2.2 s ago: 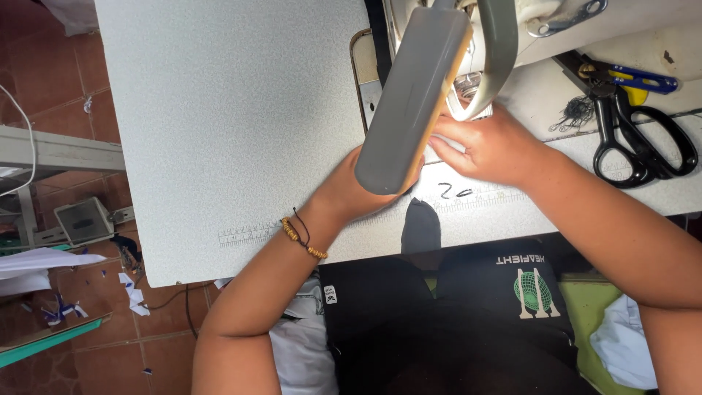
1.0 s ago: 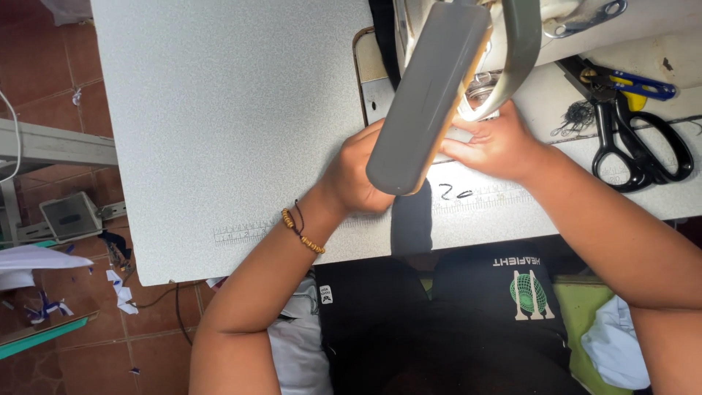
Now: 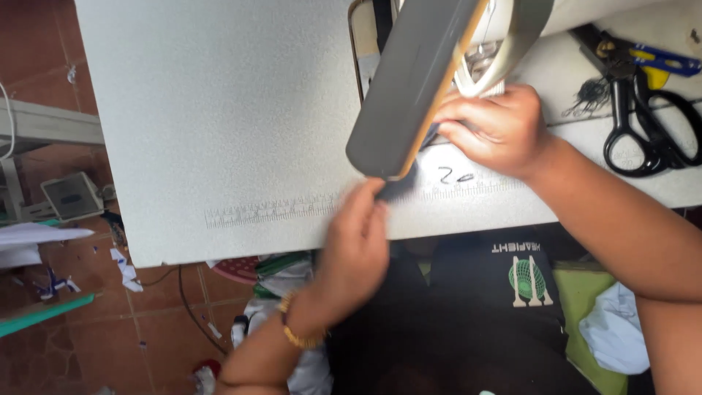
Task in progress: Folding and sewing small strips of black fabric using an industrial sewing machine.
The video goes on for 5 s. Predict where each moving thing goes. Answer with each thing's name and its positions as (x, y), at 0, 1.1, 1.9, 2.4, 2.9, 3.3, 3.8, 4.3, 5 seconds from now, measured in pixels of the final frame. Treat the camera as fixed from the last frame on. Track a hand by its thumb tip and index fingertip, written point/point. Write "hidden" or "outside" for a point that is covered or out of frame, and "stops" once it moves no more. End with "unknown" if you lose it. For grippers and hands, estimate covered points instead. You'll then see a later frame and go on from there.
black fabric strip: (399, 187) (335, 212) (335, 217) (329, 217) (328, 205) (330, 205) (329, 203) (336, 210) (357, 212)
black fabric strip: (383, 20) (383, 20) (383, 20) (383, 20) (376, 58) (383, 56) (388, 49) (390, 42) (381, 27)
left hand: (380, 206)/(386, 182) (374, 131)/(403, 122) (381, 127)/(375, 147) (410, 157)/(404, 126) (401, 108)/(391, 121) (386, 103)/(398, 110) (391, 128)/(405, 120) (385, 118)/(414, 94) (396, 112)/(399, 124)
right hand: (437, 119)/(441, 119) (434, 113)/(428, 98) (449, 116)/(461, 129) (447, 151)/(461, 159) (431, 108)/(445, 119) (437, 99)/(449, 109) (444, 99)/(455, 107) (463, 73)/(476, 76) (631, 35)/(629, 24)

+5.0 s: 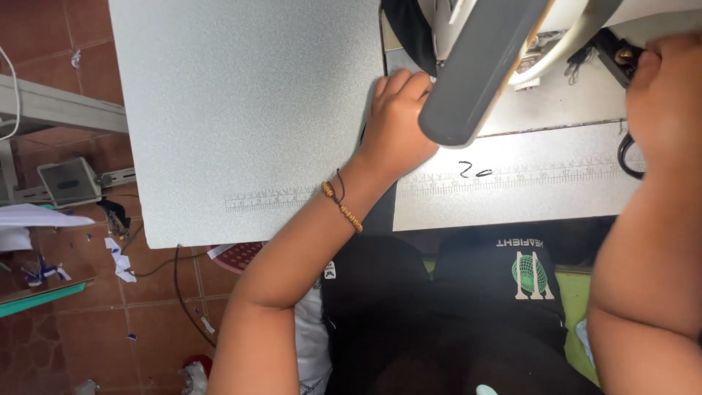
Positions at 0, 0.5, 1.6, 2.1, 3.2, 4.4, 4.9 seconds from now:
black fabric strip: (381, 206) (380, 194) (429, 262) (477, 306) (468, 310) (471, 312) (467, 305)
left hand: (424, 111)/(426, 122) (422, 105)/(414, 105) (451, 234)/(420, 239) (442, 297)/(474, 292) (438, 328)/(446, 303) (471, 331)/(464, 318) (460, 321)/(458, 321)

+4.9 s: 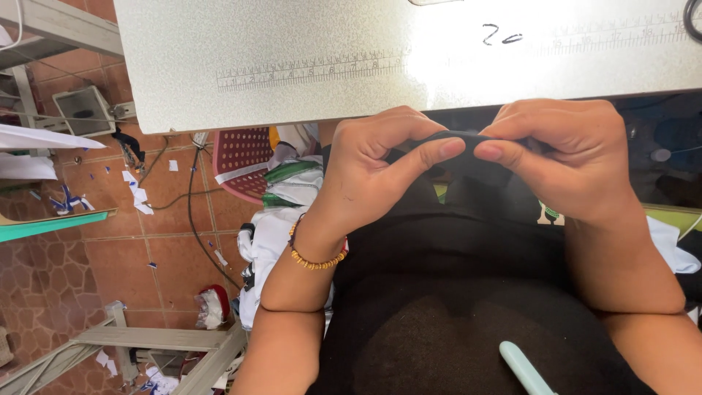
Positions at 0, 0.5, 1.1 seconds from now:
right hand: (476, 147)/(485, 147) (481, 139)/(484, 142) (476, 130)/(484, 130)

